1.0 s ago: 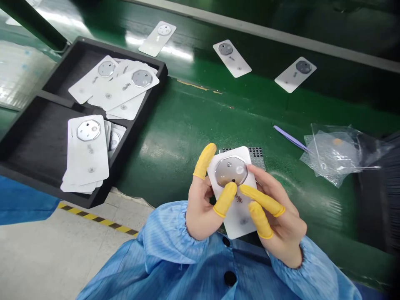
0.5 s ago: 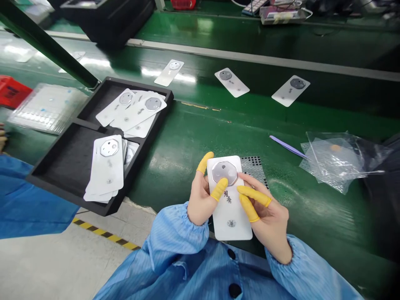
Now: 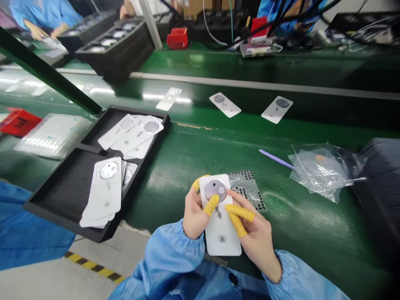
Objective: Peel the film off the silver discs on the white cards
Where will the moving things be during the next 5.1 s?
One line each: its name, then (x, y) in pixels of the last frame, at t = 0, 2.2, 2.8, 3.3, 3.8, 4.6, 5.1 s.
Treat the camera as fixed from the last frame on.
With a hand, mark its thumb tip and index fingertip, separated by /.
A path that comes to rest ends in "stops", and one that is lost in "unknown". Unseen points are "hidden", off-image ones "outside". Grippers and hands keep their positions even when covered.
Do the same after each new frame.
white card with silver disc: (219, 214) (197, 203) (184, 187) (190, 194) (219, 208) stops
white card with silver disc: (277, 109) hidden (140, 133) (143, 132) stops
clear sheet with black dots: (245, 191) (245, 191) (245, 191) (236, 190) (244, 199) (245, 204) (245, 206)
left hand: (223, 194)/(211, 178) (193, 179)/(187, 163) (178, 172)/(161, 159) (190, 180)/(194, 177) (226, 192)/(225, 192) (227, 200)/(232, 199) (223, 200)/(226, 193)

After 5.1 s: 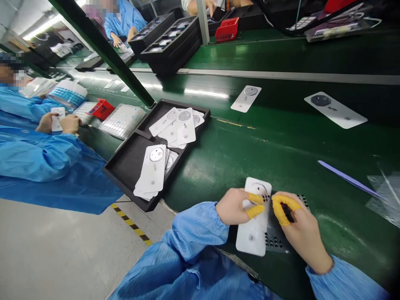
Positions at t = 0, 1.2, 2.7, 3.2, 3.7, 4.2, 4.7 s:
white card with silver disc: (254, 217) (275, 225) (221, 158) stops
white card with silver disc: (335, 110) (335, 110) hidden hidden hidden (228, 191) (264, 219)
clear sheet with black dots: (284, 222) (287, 215) (287, 215) (287, 215) (287, 215) (283, 208) (296, 227)
left hand: (262, 208)/(264, 201) (270, 231)/(274, 236) (187, 128)/(178, 120) (187, 130)/(183, 123) (238, 153)/(216, 130) (231, 189)/(232, 184) (279, 216)/(276, 215)
right hand: (272, 205)/(270, 199) (283, 246)/(274, 213) unknown

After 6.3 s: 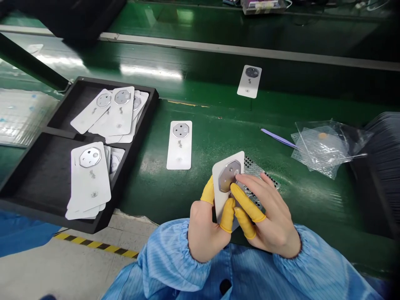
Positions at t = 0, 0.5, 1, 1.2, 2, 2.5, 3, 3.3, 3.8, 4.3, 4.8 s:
white card with silver disc: (229, 190) (232, 186) (233, 187) (228, 184) (224, 190) (229, 204) (224, 200) (222, 198) (228, 201) (233, 201) (239, 194)
clear sheet with black dots: (256, 179) (256, 179) (256, 179) (256, 179) (261, 189) (248, 185) (248, 182) stops
left hand: (233, 203)/(228, 177) (233, 204)/(233, 176) (236, 207)/(228, 174) (234, 202)/(225, 172) (234, 190)/(228, 173) (236, 188)/(238, 177) (229, 189)/(233, 181) (226, 186)/(229, 173) (232, 196)/(230, 184) (235, 204)/(233, 201) (239, 209)/(244, 198)
right hand: (242, 209)/(233, 195) (240, 210)/(235, 192) (240, 214)/(242, 187) (236, 207)/(233, 182) (260, 186)/(254, 173) (246, 183)/(240, 178) (239, 181)/(234, 174) (243, 174)/(239, 170) (240, 187)/(238, 181) (249, 200)/(233, 190) (256, 208)/(243, 188)

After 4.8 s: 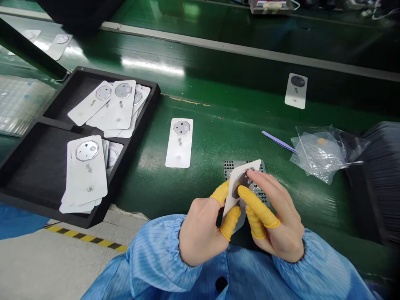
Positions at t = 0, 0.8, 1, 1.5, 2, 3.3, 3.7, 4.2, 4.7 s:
white card with silver disc: (238, 196) (182, 146) (181, 142) (167, 140) (158, 138) stops
white card with silver disc: (296, 90) (296, 90) (296, 90) (329, 78) (217, 160) (225, 195) (205, 189) (221, 198) (229, 201)
clear sheet with black dots: (246, 182) (246, 182) (246, 182) (246, 182) (246, 182) (232, 180) (228, 184) (228, 181) (229, 175)
left hand: (237, 210)/(242, 200) (180, 147)/(172, 128) (181, 143)/(177, 129) (177, 147)/(177, 140) (216, 157)/(184, 126) (232, 186)/(236, 182) (216, 180)/(213, 173) (226, 196)/(206, 161) (234, 205)/(225, 172)
right hand: (254, 210)/(243, 190) (254, 154)/(258, 131) (280, 99)/(288, 89) (313, 91)/(319, 92) (233, 189)/(233, 164) (235, 187)/(231, 178) (239, 182)/(232, 178) (244, 185)/(238, 185) (242, 207)/(231, 195)

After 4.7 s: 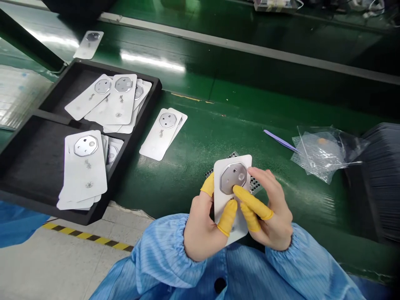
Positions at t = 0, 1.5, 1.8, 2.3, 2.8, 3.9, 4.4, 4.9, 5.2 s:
white card with silver disc: (233, 198) (225, 199) (224, 195) (189, 181) (236, 193) (164, 133) stops
clear sheet with black dots: (233, 172) (239, 180) (238, 176) (238, 177) (238, 177) (237, 182) (240, 188) (238, 179) (238, 181)
left hand: (237, 203)/(229, 169) (241, 188)/(237, 184) (232, 189)/(236, 182) (193, 178)/(167, 148) (231, 204)/(232, 197) (186, 145)/(179, 129) (237, 178)/(225, 171) stops
right hand: (245, 204)/(236, 192) (250, 172)/(249, 163) (240, 191)/(234, 184) (244, 179)/(244, 175) (246, 192)/(243, 187) (248, 180)/(248, 173) (249, 185)/(246, 178) (244, 191)/(238, 185) (242, 186)/(237, 178)

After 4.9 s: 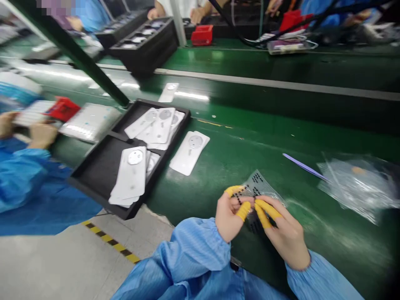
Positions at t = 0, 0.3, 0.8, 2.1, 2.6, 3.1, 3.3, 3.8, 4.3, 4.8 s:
white card with silver disc: (169, 92) (169, 92) (169, 92) (169, 92) (190, 115) (219, 146) (265, 206) (274, 218) (263, 209) (264, 210)
clear sheet with black dots: (256, 200) (257, 202) (255, 202) (253, 190) (253, 190) (253, 190) (253, 190) (253, 190) (253, 190) hidden
left hand: (256, 203)/(243, 191) (256, 202)/(246, 192) (257, 207)/(241, 190) (213, 165)/(211, 147) unknown
right hand: (263, 216)/(257, 208) (261, 209)/(256, 201) (261, 205)/(259, 200) unknown

